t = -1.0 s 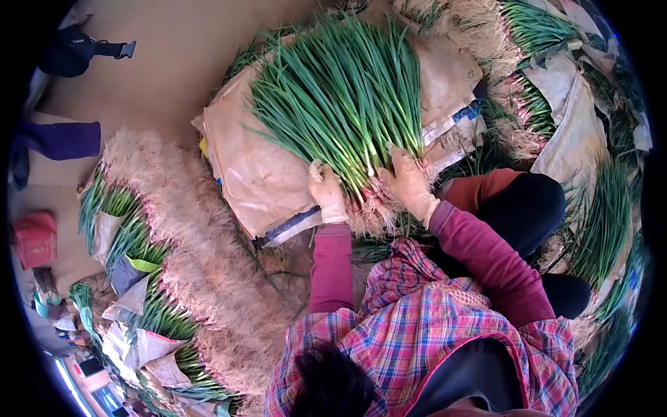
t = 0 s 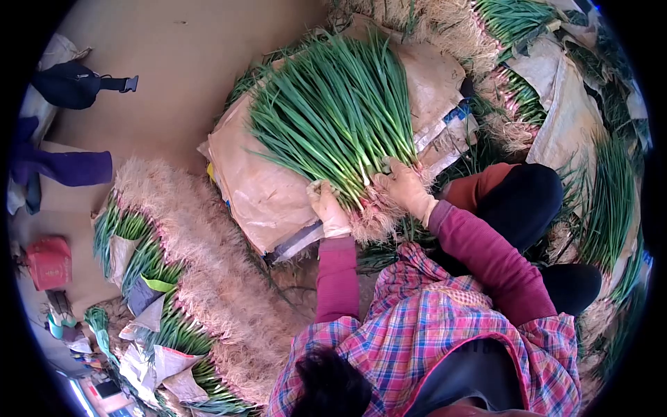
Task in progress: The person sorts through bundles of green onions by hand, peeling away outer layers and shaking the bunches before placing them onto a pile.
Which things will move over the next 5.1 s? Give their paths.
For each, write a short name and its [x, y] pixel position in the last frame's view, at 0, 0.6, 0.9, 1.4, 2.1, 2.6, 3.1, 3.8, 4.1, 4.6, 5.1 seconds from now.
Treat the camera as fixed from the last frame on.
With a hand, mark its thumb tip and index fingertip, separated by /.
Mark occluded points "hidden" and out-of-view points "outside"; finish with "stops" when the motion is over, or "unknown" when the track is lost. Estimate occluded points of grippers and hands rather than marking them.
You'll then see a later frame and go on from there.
bundle of green onions: [336, 123] [323, 129] [315, 134] [329, 127] [354, 121] stops
small bunch of green onions: hidden hidden hidden hidden hidden [604, 214] [593, 211] [584, 201] [572, 197] [577, 178] [577, 203]
left hand: [322, 178]/[323, 179] [318, 185]/[325, 183] [323, 181]/[323, 180] [328, 181]/[326, 178] [308, 176]/[299, 172] [564, 237]/[579, 238] [572, 233]/[572, 239] [565, 232]/[564, 228] [557, 234]/[559, 227] [567, 208]/[568, 203] [564, 242]/[566, 237]
right hand: [376, 173]/[382, 160] [348, 200]/[350, 191] [349, 209]/[357, 201] [385, 190]/[386, 185] [571, 222]/[570, 215] [592, 248]/[592, 245] [569, 249]/[573, 247] [574, 237]/[575, 237] [557, 221]/[556, 221] [573, 242]/[580, 241] [577, 235]/[575, 238]

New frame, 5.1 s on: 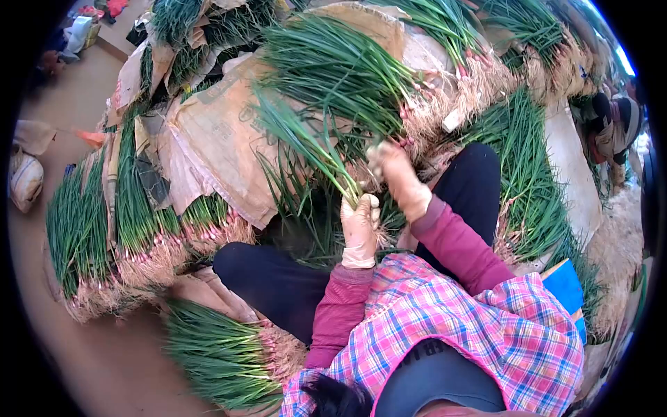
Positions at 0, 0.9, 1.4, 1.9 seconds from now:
left hand: [367, 191]/[363, 181] [361, 193]/[362, 185] [358, 198]/[351, 188] [338, 199]/[338, 196]
right hand: [365, 152]/[370, 156] [355, 167]/[343, 162] [332, 175]/[333, 165] [374, 154]/[373, 158]

